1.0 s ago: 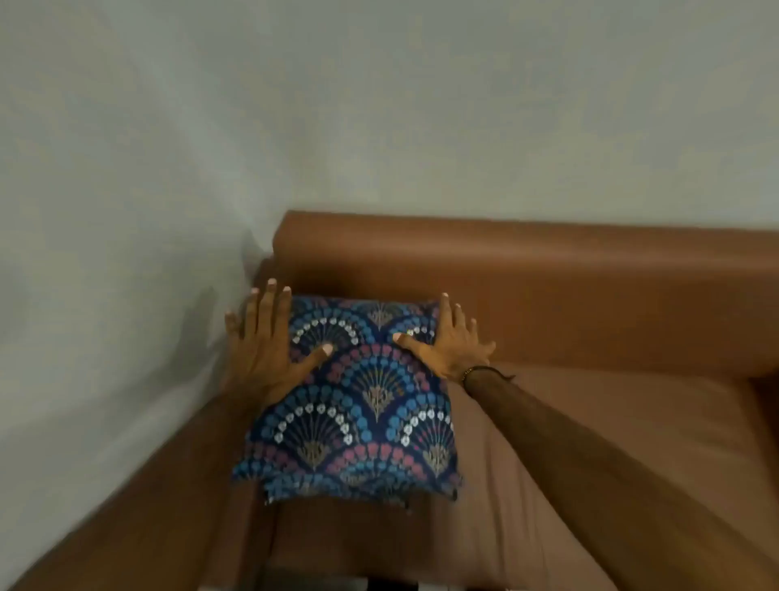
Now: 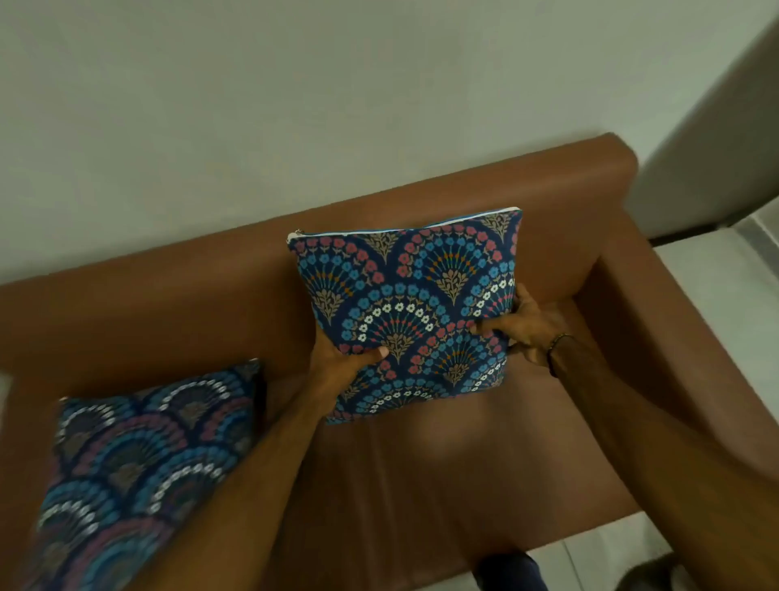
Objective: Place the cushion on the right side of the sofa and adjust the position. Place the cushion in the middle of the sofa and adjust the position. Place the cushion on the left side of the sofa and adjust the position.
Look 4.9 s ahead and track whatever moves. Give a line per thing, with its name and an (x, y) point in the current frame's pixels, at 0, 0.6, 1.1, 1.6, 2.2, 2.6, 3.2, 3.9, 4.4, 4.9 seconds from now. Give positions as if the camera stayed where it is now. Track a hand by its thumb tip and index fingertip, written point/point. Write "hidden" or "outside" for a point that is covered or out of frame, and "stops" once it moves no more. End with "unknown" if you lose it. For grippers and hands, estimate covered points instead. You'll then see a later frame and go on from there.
blue patterned cushion: (411, 314) (517, 301) (557, 304) stops
blue patterned cushion: (140, 469) (140, 469) (140, 469) (195, 471) (342, 369) (370, 349) (407, 331) (407, 331) (407, 331) (378, 341)
blue patterned cushion: hidden hidden hidden hidden (156, 497) (156, 497) (173, 495) (127, 400) (98, 416) (123, 414)
left hand: (390, 354)/(342, 311) (531, 331)/(493, 308) unknown
right hand: (471, 334)/(489, 289) (590, 310)/(611, 276) unknown

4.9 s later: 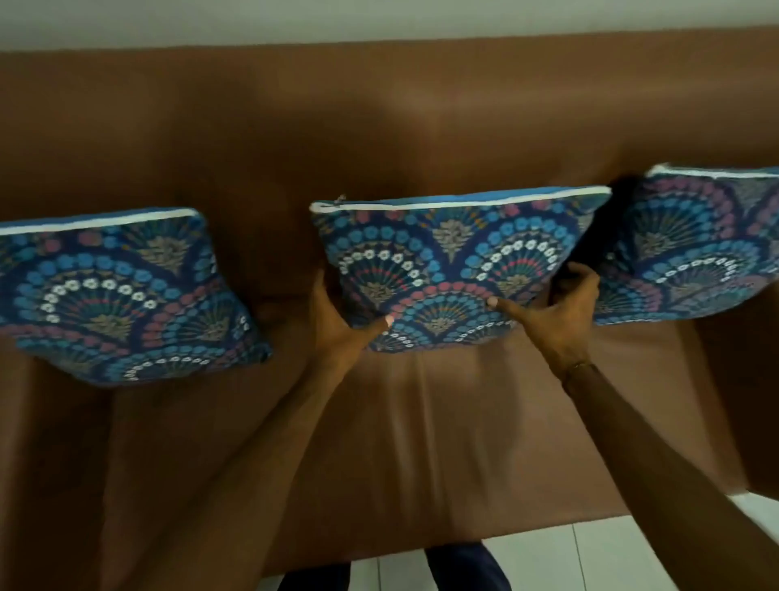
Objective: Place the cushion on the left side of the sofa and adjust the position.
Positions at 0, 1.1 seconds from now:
blue patterned cushion: (694, 246) (772, 231)
left hand: (390, 322)/(339, 266) (632, 297)/(587, 251)
right hand: (495, 299)/(554, 266) (709, 285)/(768, 270)

